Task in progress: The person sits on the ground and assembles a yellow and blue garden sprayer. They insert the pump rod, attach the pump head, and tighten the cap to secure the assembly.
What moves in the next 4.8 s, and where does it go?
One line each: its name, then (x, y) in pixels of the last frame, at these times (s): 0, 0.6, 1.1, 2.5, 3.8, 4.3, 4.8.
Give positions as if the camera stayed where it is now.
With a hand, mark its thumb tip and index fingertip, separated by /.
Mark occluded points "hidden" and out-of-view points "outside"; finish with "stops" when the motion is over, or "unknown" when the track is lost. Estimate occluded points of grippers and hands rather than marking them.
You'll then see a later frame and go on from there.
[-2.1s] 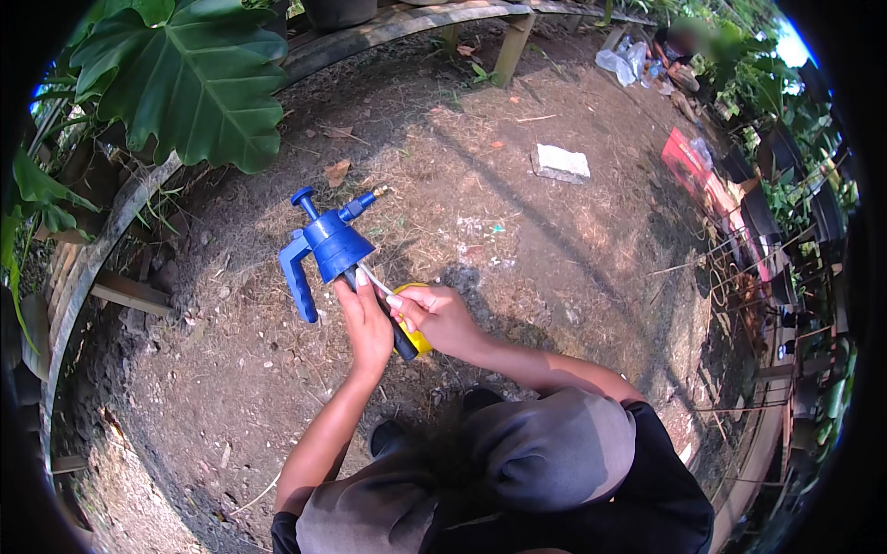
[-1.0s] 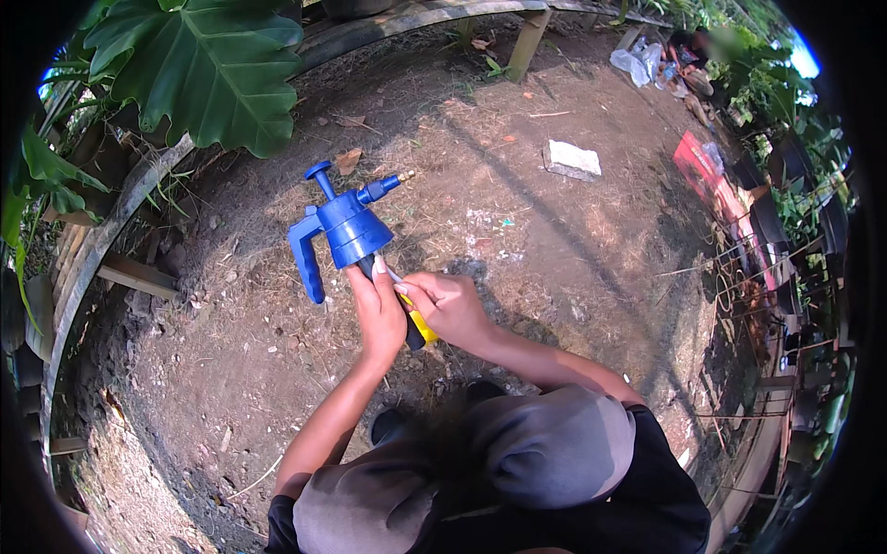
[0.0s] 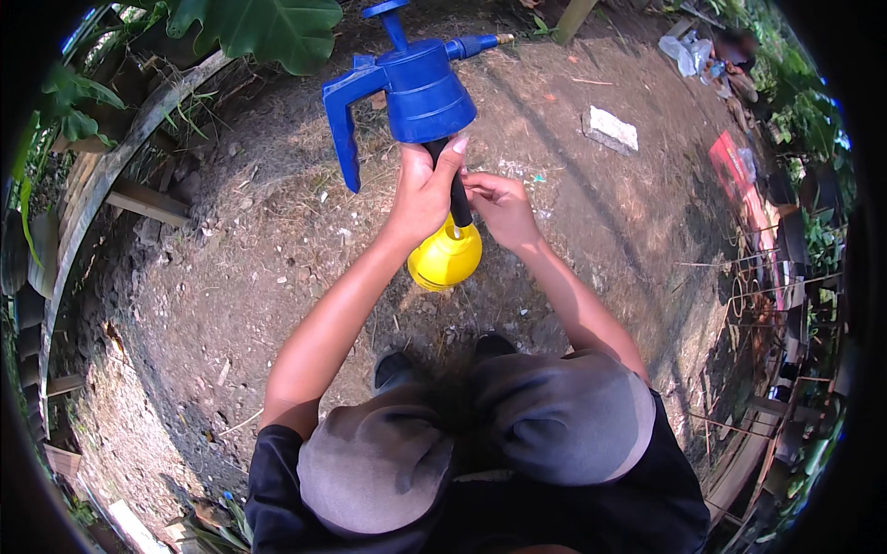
blue sprayer pump head: (424, 94) (485, 194) (466, 228) (505, 186) (461, 234) (457, 232) (456, 229)
left hand: (458, 139)/(446, 123) (484, 217)/(490, 190) (453, 251)/(458, 222) (473, 202)/(479, 195) (472, 262)/(460, 210) (461, 272)/(443, 204) (409, 229)/(384, 192)
right hand: (461, 194)/(452, 183) (529, 183)/(504, 167) (473, 226)/(463, 196) (516, 190)/(505, 140) (477, 237)/(459, 194) (470, 271)/(465, 227) (517, 246)/(511, 203)

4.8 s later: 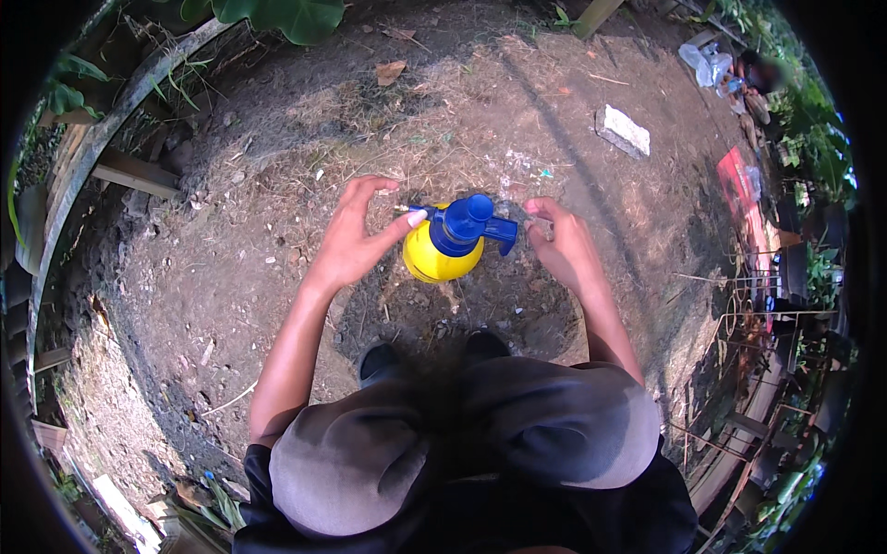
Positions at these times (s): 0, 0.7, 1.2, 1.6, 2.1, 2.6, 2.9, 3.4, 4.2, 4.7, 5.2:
blue sprayer pump head: (462, 227) (464, 226) (461, 231) (454, 230) (466, 257) (483, 263) (469, 276) (470, 274) (468, 270) (479, 235) (464, 258)
left hand: (411, 224)/(386, 181) (417, 229)/(379, 163) (444, 287)/(442, 214) (432, 234)/(417, 182) (572, 185)/(560, 184) (547, 202)/(534, 210) (520, 222)/(517, 203) (520, 208)/(511, 191) (515, 233)/(516, 210) (554, 121)/(540, 162) (501, 206)/(487, 197)
right hand: (522, 250)/(521, 203) (509, 266)/(491, 242) (472, 255)/(477, 217) (457, 246)/(459, 214) (464, 252)/(459, 225) (461, 262)/(455, 233) (461, 261)/(451, 252) (456, 265)/(444, 255) (462, 251)/(448, 247) (458, 250)/(464, 209) (450, 254)/(457, 211)

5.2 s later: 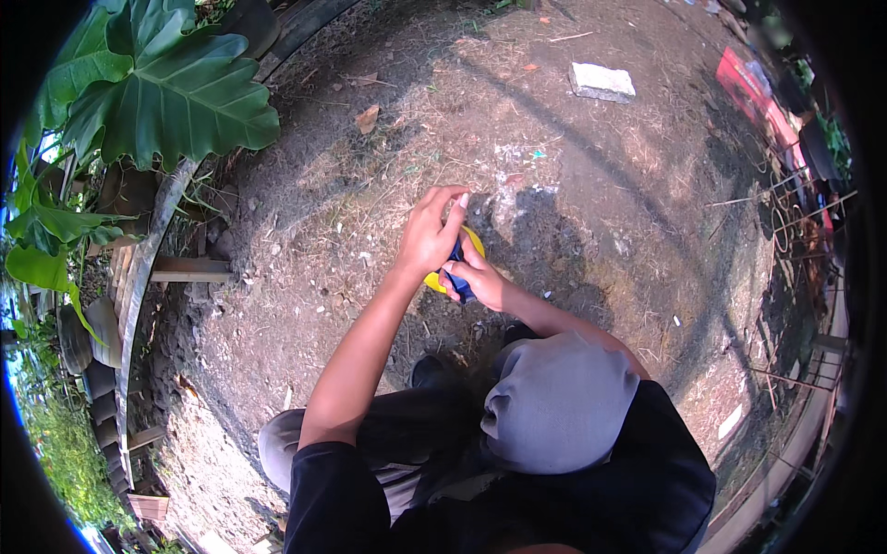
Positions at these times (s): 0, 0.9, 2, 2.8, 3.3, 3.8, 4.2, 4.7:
blue sprayer pump head: (456, 263) (449, 234) (444, 241) (445, 233) (445, 233) (438, 235) (455, 106) (442, 89)
yellow sprayer bottle: (449, 269) (457, 253) (449, 260) (452, 258) (460, 251) (453, 260) (434, 263) (434, 263)
left hand: (468, 208)/(461, 203) (474, 277)/(436, 221) (456, 289)/(419, 238) (463, 288)/(416, 240) (463, 288)/(416, 240) (458, 285)/(428, 247) (428, 167)/(418, 135) (433, 118)/(471, 143)
right hand: (443, 264)/(442, 224) (479, 213)/(458, 186) (452, 256)/(456, 196) (467, 231)/(459, 181) (483, 211)/(476, 163) (454, 262)/(457, 215) (454, 96)/(474, 76) (439, 34)/(435, 18)

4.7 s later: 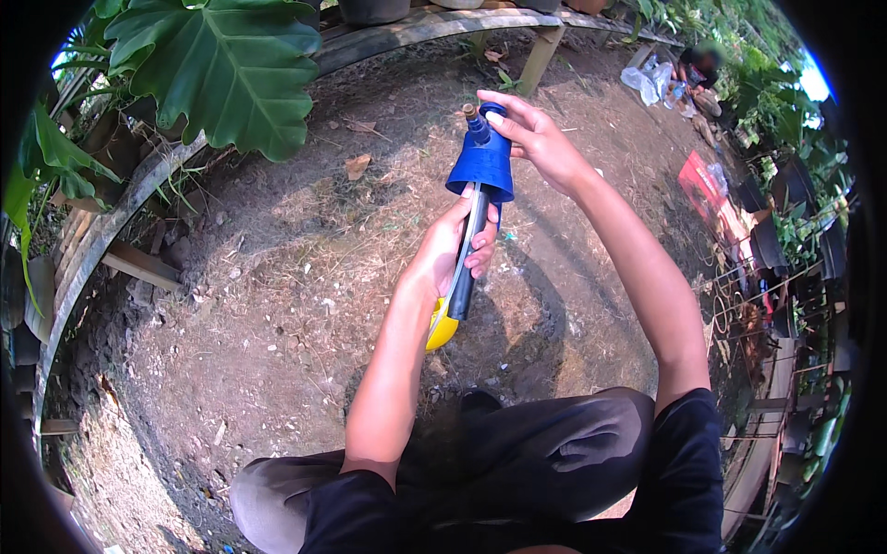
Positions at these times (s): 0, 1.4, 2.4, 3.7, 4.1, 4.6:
blue sprayer pump head: (482, 163) (425, 205) (377, 227) (419, 242) (417, 236) (362, 228)
left hand: (465, 187)/(495, 218) (424, 235)/(391, 162) (326, 213)/(356, 176) (378, 234)/(386, 197) (346, 226)/(357, 200) (349, 216)/(360, 192)
right hand: (494, 113)/(486, 95) (463, 225)/(460, 232) (480, 193)/(470, 193) (474, 204)/(468, 199) (504, 181)/(492, 165) (518, 185)/(507, 171)

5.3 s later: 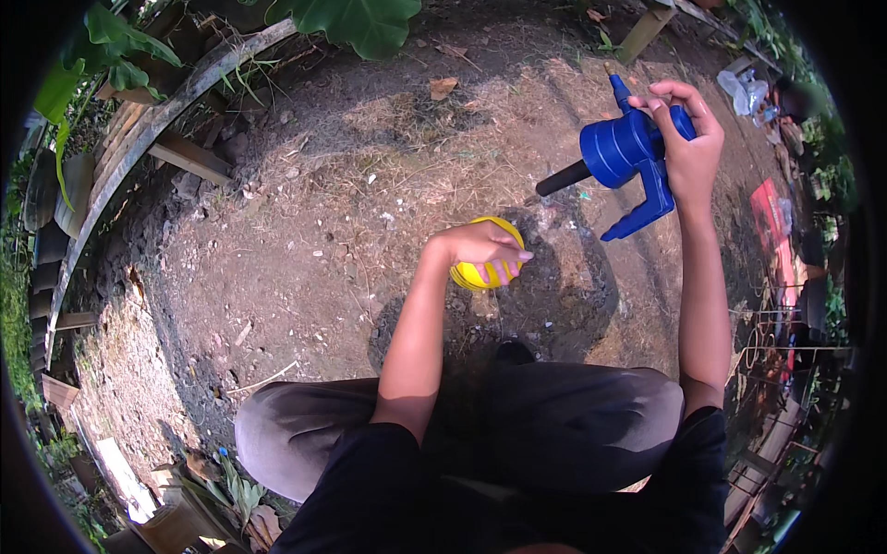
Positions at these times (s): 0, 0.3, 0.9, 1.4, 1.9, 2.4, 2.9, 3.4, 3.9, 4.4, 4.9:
blue sprayer pump head: (619, 147) (605, 179) (578, 185) (540, 203) (544, 197) (543, 197) (519, 224) (508, 239) stops
left hand: (528, 228)/(523, 241) (490, 222)/(501, 180) (506, 233)/(509, 224) (494, 239)/(494, 231) (512, 212)/(514, 208) (510, 209)/(515, 203) (491, 226)/(499, 206) (526, 273)/(512, 207) (485, 251)/(465, 191) (475, 225)/(444, 170) (443, 254)/(427, 192)
right hand: (650, 98)/(647, 87) (644, 115)/(637, 111) (607, 132)/(594, 126) (557, 165)/(542, 161) (560, 147)/(552, 144) (554, 153)/(552, 152) (530, 196)/(524, 190) (527, 242)/(498, 213) (545, 216)/(523, 171) (549, 263)/(525, 232) (529, 241)/(531, 203)

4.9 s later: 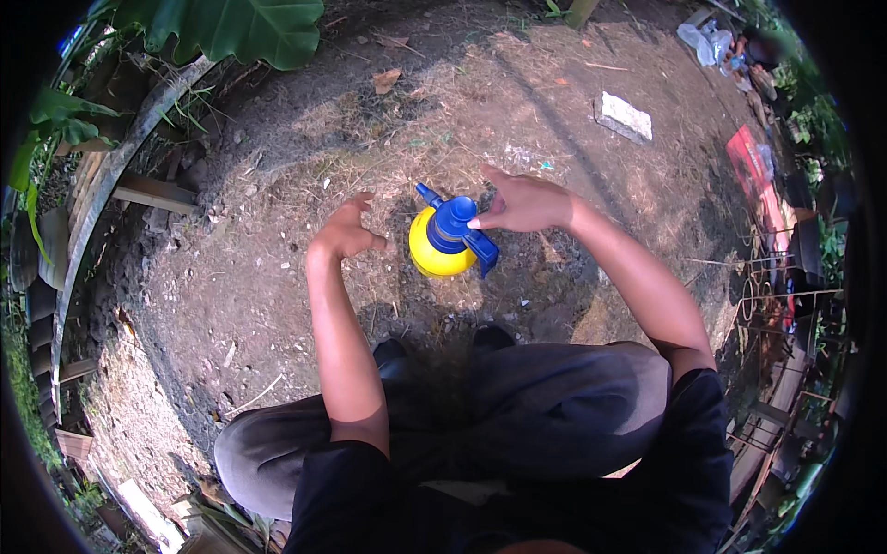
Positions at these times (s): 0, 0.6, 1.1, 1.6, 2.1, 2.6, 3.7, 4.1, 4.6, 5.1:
blue sprayer pump head: (453, 226) (453, 227) (466, 258) (461, 263) (464, 270) hidden (441, 230) (441, 227) (442, 223) hidden
left hand: (397, 249)/(375, 189) (433, 214)/(427, 181) (535, 144)/(526, 123) (508, 172)/(503, 186) (504, 193)/(487, 184) (549, 135)/(518, 117) (492, 182)/(483, 190) (548, 154)/(503, 95) (488, 197)/(477, 199) (496, 187)/(463, 152)
right hand: (478, 222)/(478, 182) (444, 232)/(449, 214) (451, 241)/(452, 217) (450, 241)/(449, 221) (446, 252)/(445, 230) (445, 239)/(436, 241) (435, 260)/(454, 221) (432, 254)/(450, 221) stops

